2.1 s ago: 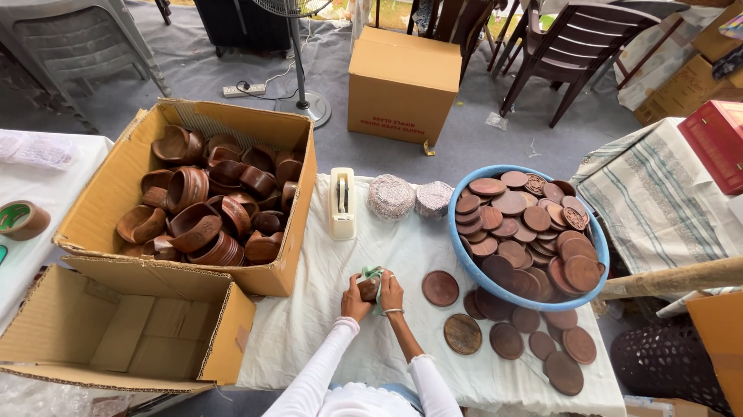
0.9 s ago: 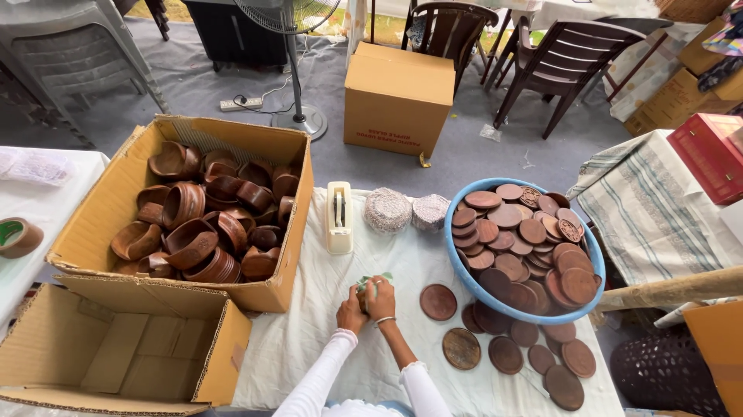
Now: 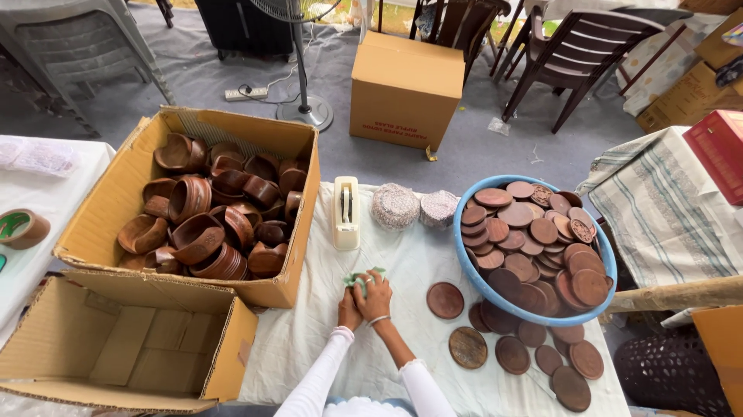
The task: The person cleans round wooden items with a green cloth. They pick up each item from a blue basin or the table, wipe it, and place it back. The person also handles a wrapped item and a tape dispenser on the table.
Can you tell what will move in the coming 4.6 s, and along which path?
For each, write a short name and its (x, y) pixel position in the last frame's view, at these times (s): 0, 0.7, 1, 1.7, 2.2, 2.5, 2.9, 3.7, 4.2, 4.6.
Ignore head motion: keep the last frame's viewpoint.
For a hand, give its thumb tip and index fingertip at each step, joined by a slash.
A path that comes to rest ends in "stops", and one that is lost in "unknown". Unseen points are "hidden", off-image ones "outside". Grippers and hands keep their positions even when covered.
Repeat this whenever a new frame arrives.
green cloth: (362, 280) (385, 303) (372, 270) (376, 275) (367, 277) (372, 284) (367, 277) (368, 283) (375, 299) (370, 301)
left hand: (368, 295)/(357, 283) (364, 282)/(364, 282) (357, 268)/(361, 262) (346, 272)/(358, 264) (359, 273)/(370, 268) (340, 271)/(359, 269) (354, 276)/(363, 269) (366, 281)/(364, 279) (350, 273)/(348, 274) (355, 277)/(372, 286)
right hand: (355, 287)/(357, 277) (397, 283)/(384, 284) (382, 283)/(382, 271) (387, 276)/(382, 261) (359, 285)/(361, 269) (379, 273)/(371, 265) (357, 290)/(353, 272) (365, 284)/(363, 274) (390, 277)/(380, 283) (374, 282)/(374, 284)

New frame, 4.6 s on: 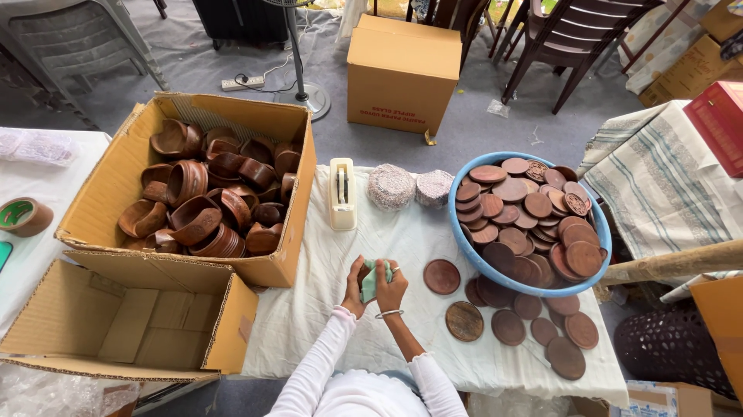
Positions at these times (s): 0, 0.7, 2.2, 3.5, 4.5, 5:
green cloth: (374, 279) (361, 255) (371, 280) (372, 281) (373, 264) (370, 273)
left hand: (358, 257)/(375, 266) (351, 255)/(364, 255) (354, 259)/(369, 261) (374, 291)/(370, 260) (374, 288)/(362, 254) (373, 286)/(360, 250)
right hand: (377, 261)/(377, 263) (374, 292)/(357, 265) (363, 283)/(365, 271) (370, 288)/(366, 275) (363, 286)/(362, 269) (372, 281)/(370, 279)

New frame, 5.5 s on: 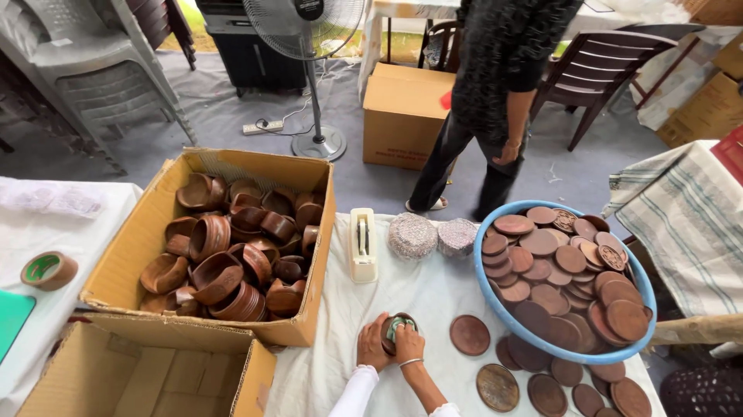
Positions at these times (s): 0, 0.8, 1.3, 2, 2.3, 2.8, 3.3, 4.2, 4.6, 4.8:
green cloth: (397, 328) (393, 325) (383, 330) (383, 337) (387, 337) (387, 341) (394, 337) (394, 340) (392, 335) (393, 333)
right hand: (399, 344)/(403, 329) (398, 338)/(396, 327) (383, 327)/(381, 322) (388, 343)/(386, 336) (391, 331)/(390, 325) (390, 346)/(385, 341) (398, 342)/(399, 336) (396, 346)/(396, 343) (393, 340)/(392, 326) (398, 339)/(396, 329)

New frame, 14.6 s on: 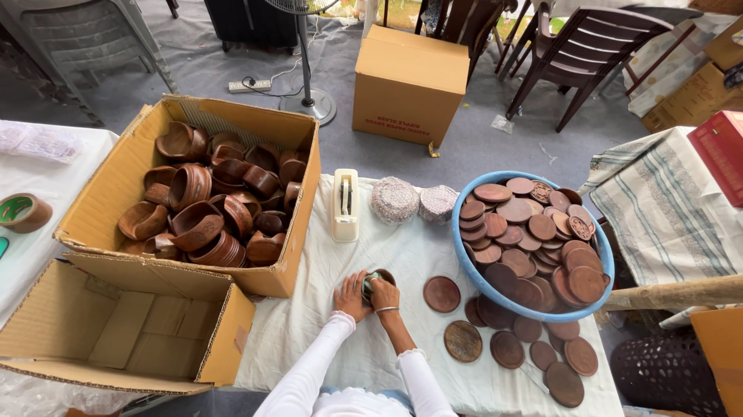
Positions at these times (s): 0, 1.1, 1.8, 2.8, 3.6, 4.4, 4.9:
green cloth: (370, 283) (384, 280) (382, 288) (372, 280) (382, 289) (385, 290) (384, 279)
right hand: (375, 289)/(371, 286) (388, 286)/(399, 274) (385, 305)/(395, 274) (382, 285)/(382, 261) (383, 296)/(397, 282) (386, 289)/(405, 280) (386, 283)/(388, 265)

